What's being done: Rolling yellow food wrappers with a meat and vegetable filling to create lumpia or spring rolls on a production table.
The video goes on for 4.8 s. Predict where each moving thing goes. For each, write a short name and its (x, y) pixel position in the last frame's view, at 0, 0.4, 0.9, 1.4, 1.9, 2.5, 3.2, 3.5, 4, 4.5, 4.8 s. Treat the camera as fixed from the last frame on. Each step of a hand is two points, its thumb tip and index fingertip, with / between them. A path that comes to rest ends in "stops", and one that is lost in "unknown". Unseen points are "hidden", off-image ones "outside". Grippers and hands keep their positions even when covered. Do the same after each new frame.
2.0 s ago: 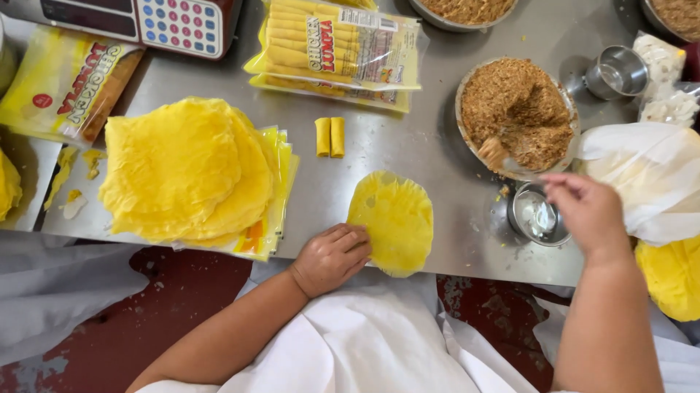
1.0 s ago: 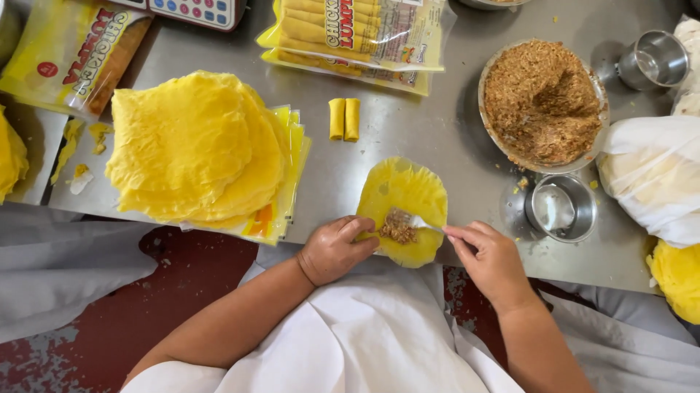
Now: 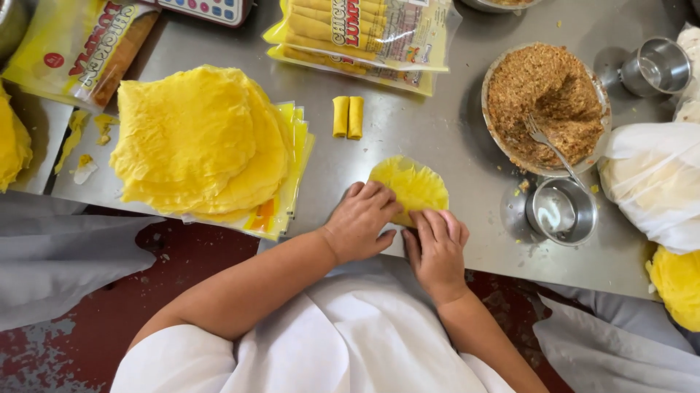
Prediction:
yellow lumpia wrapper: (408, 194) (407, 192) (407, 194) (406, 187) (410, 188) (410, 176) (413, 166) (417, 164) (408, 175) (393, 179) (351, 107)
left hand: (395, 235)/(396, 212) (382, 205)/(377, 192) (370, 207)/(374, 205) (398, 206)/(402, 199) (402, 204)/(399, 198) (401, 183)/(398, 177) (401, 158)/(397, 159) (411, 170)/(415, 169) (391, 175)/(400, 167) (395, 189)/(392, 170) (357, 111)/(344, 99)
right hand: (404, 232)/(411, 210) (426, 211)/(426, 206) (449, 227)/(437, 216) (409, 225)/(401, 208) (404, 219)/(414, 194) (424, 193)/(420, 183) (428, 168)/(426, 164) (419, 174)/(421, 158) (422, 186)/(419, 173) (403, 193)/(405, 176) (385, 203)/(390, 181)

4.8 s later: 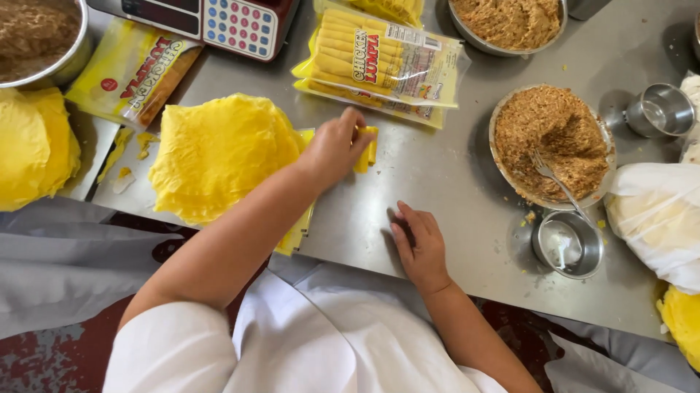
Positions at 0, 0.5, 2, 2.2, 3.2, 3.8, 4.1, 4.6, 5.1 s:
metal fork: (558, 182) (558, 182) (558, 182) (558, 182) (558, 182) (558, 182) (558, 181) (604, 153) (590, 169)
yellow lumpia wrapper: hidden hidden (210, 101) (377, 216) (414, 231) stops
left hand: (372, 139)/(361, 127) (347, 136)/(351, 127) (184, 119)/(181, 99) (376, 191)/(385, 179) (384, 264)/(394, 260) stops
right hand: (394, 225)/(399, 204) (394, 225)/(394, 209) (391, 227)/(388, 218) (452, 216)/(411, 178) (546, 244)/(554, 233) (403, 227)/(414, 192) (562, 192)/(573, 200) (632, 187)/(627, 173) (610, 184)/(608, 181)

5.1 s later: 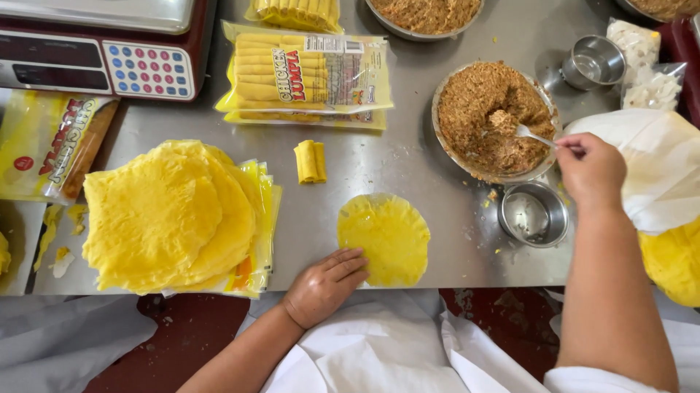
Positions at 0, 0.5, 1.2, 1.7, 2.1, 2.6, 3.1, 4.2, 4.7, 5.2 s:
metal fork: (536, 138) (418, 258) (510, 141) stops
yellow lumpia wrapper: (384, 239) (384, 239) (383, 222) (381, 220) (380, 222) (378, 224) (378, 217) (383, 208) (384, 202) (385, 197)
left hand: (360, 279)/(369, 272) (356, 273)/(356, 271) (367, 219)/(364, 216) (382, 259)/(378, 238) (363, 246)/(356, 231) (345, 243)/(351, 239) (371, 237)/(370, 230) (377, 216)/(371, 209) (371, 205)/(369, 193) (380, 198)/(383, 194)
right hand: (558, 149)/(556, 145) (444, 263)/(439, 261) (414, 236)/(411, 223) (383, 256)/(385, 237) (405, 243)/(405, 235) (419, 252)/(408, 241) (388, 255)/(379, 240) (402, 221)/(394, 214) (398, 209)/(395, 198) (386, 207)/(389, 189)

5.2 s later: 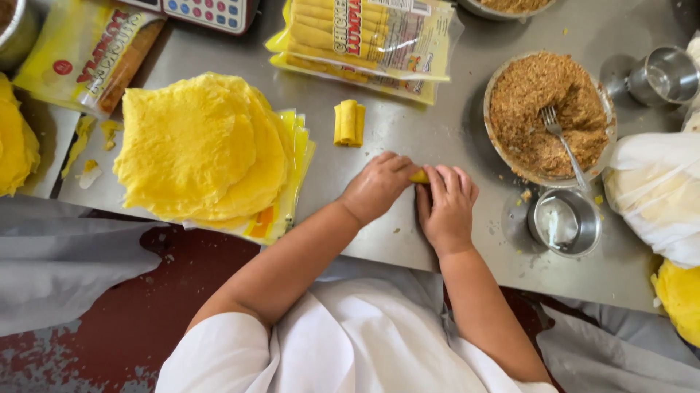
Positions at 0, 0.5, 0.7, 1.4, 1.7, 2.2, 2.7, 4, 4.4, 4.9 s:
yellow lumpia wrapper: (419, 176) (413, 187) (394, 198) (329, 122) stops
yellow lumpia wrapper: hidden hidden hidden hidden hidden hidden (170, 162) (379, 187) (381, 214) (381, 220)
left hand: (414, 176)/(417, 173) (407, 188)/(411, 171) (400, 206)/(398, 190) (268, 69)/(282, 71) (228, 125)/(221, 126) (194, 120)/(189, 119) (100, 145)/(116, 136) (380, 225)/(378, 223) (375, 260)/(368, 254) (377, 240)/(372, 217)
right hand: (418, 186)/(426, 168) (408, 201)/(422, 182) (400, 213)/(399, 199) (388, 220)/(390, 202) (386, 219)/(388, 204) (385, 220)/(387, 206) (383, 222)/(384, 207) (411, 211)/(413, 197) (419, 248)/(411, 238) (541, 216)/(540, 214)

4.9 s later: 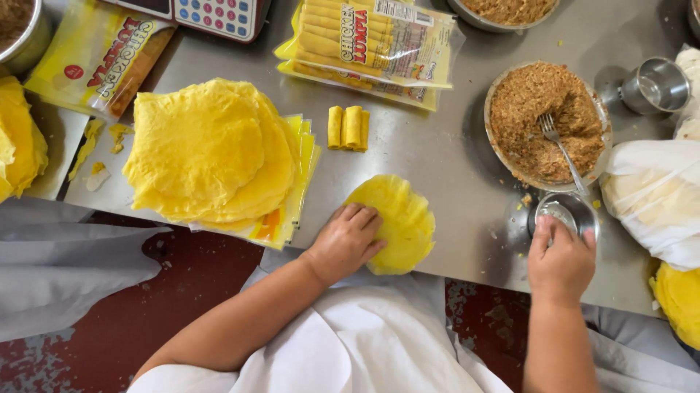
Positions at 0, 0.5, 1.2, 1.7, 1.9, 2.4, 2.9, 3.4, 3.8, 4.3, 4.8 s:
metal fork: (562, 150) (562, 150) (565, 153) (599, 126) (592, 129) (580, 149) (415, 246) (412, 241) (413, 227) (565, 156) (565, 156)
yellow lumpia wrapper: (390, 224) (392, 224) (392, 224) (392, 224) (392, 224) (392, 224) (392, 224) (392, 224) (392, 224) (397, 223) (395, 202)
left hand: (384, 244)/(380, 221) (382, 259)/(366, 204) (381, 261)/(388, 260) (375, 252)/(385, 244) (378, 251)/(378, 248) (378, 254)/(380, 250) (371, 254)/(374, 250) (374, 253)/(376, 251) (374, 254)/(377, 251) (387, 250)/(382, 242) (392, 236)/(387, 218)
right hand: (546, 222)/(545, 220) (377, 219)/(388, 177) (577, 180)/(586, 183) (625, 153)/(625, 141) (613, 150)/(606, 135) (597, 171)/(594, 157) (439, 256)/(430, 250) (438, 250)/(431, 244) (436, 243)/(426, 233) (571, 190)/(584, 175) (391, 237)/(398, 215)

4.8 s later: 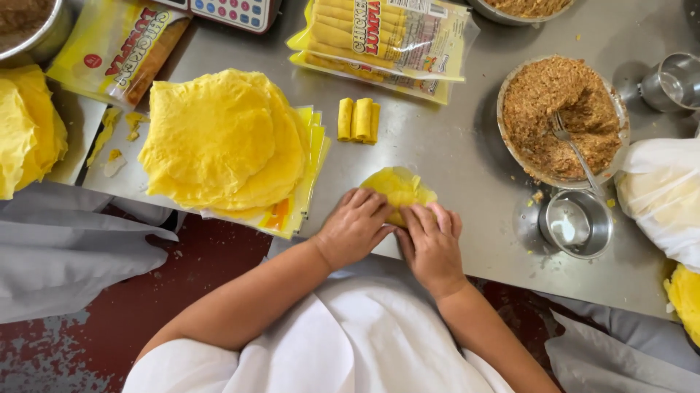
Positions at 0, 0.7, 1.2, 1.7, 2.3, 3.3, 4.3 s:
left hand: (395, 229)/(391, 212) (371, 220)/(369, 218) (381, 221)/(383, 201) (389, 219)/(393, 214) (390, 204)/(388, 197) (390, 187)/(390, 173) (386, 193)/(392, 180)
right hand: (394, 230)/(401, 208) (419, 237)/(419, 222) (401, 235)/(389, 216) (402, 237)/(397, 217) (400, 214)/(410, 193) (412, 193)/(410, 175) (404, 200)/(403, 185)

